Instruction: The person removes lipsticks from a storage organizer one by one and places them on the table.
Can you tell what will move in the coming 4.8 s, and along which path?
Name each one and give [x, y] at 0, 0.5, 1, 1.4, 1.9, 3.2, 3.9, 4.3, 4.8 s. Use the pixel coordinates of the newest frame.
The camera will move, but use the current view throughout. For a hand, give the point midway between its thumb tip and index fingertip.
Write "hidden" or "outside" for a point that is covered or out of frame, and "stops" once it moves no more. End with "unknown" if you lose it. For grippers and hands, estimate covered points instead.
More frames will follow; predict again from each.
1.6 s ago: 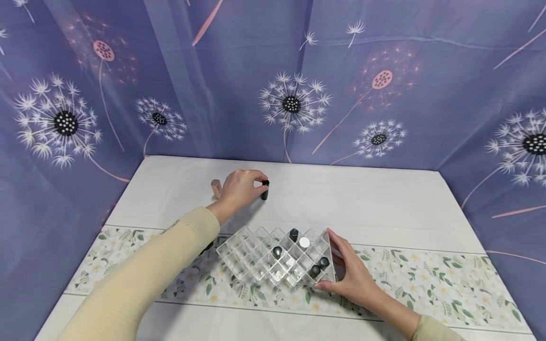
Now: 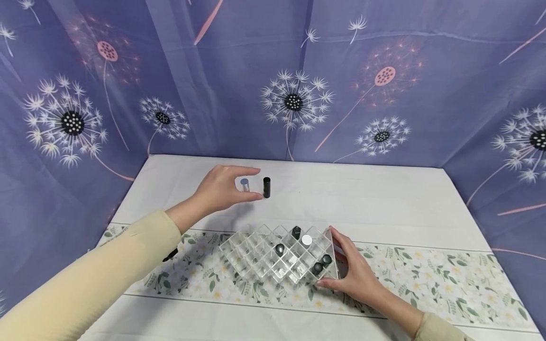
black lipstick with gold band: [280, 250] [280, 250] [280, 250] [280, 250] [280, 250] [279, 248] [280, 243] [282, 237] [285, 231]
left hand: [264, 185] [264, 201] [273, 220] [280, 234] [284, 245] [284, 249] [285, 239] [286, 232] [290, 226]

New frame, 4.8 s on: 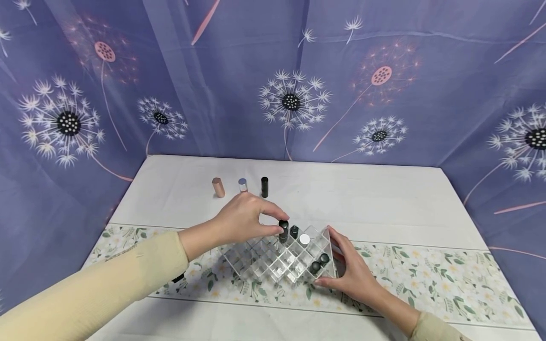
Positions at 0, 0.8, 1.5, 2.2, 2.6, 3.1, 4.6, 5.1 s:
black lipstick with gold band: [283, 231] [293, 222] [293, 195] [291, 188] [291, 188] [290, 186] [285, 189] [285, 189]
left hand: [288, 226] [298, 214] [298, 186] [297, 179] [297, 181] [296, 178] [294, 179] [291, 177]

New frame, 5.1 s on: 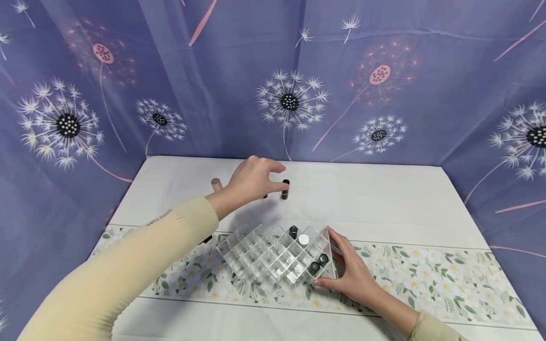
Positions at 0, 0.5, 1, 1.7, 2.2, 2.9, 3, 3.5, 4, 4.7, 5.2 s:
left hand: [290, 178] [271, 190] [250, 207] [239, 231] [239, 242] unknown
right hand: [323, 255] [323, 254] [323, 254] [323, 254] [323, 254] [323, 254] [323, 254] [324, 254] [329, 238] [306, 223] [295, 226]

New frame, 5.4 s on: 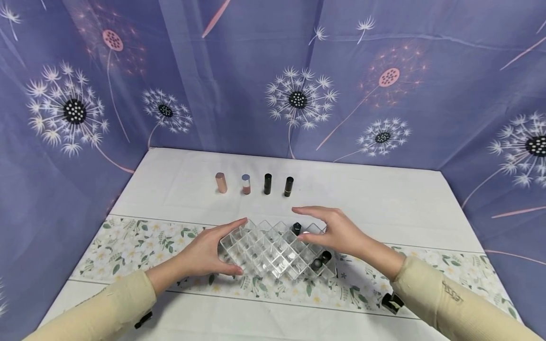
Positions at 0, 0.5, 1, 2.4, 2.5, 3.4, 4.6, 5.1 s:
black faceted lipstick with gold band: [297, 229] [297, 229] [297, 229] [298, 229] [298, 228] [302, 216] [311, 189] [308, 186]
right hand: [299, 224] [297, 226] [296, 228] [297, 228] [297, 227] [305, 209] [312, 180] [309, 177]

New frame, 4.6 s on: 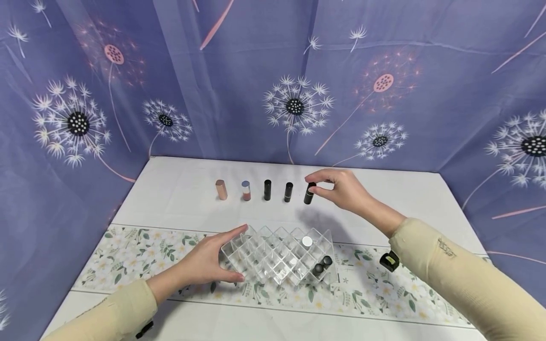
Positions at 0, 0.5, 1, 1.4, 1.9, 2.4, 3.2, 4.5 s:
right hand: [311, 185] [307, 181] [305, 182] [306, 184] [307, 183] [313, 182] [316, 195] [311, 224]

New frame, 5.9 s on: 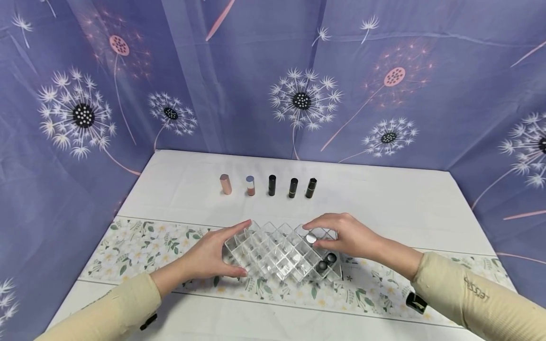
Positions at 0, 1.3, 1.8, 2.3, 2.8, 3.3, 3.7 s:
silver lipstick: [311, 240] [310, 239] [312, 235] [314, 230] [321, 216] [325, 205] [329, 199]
right hand: [311, 238] [313, 238] [316, 232] [320, 224] [327, 209] [332, 198] [334, 191]

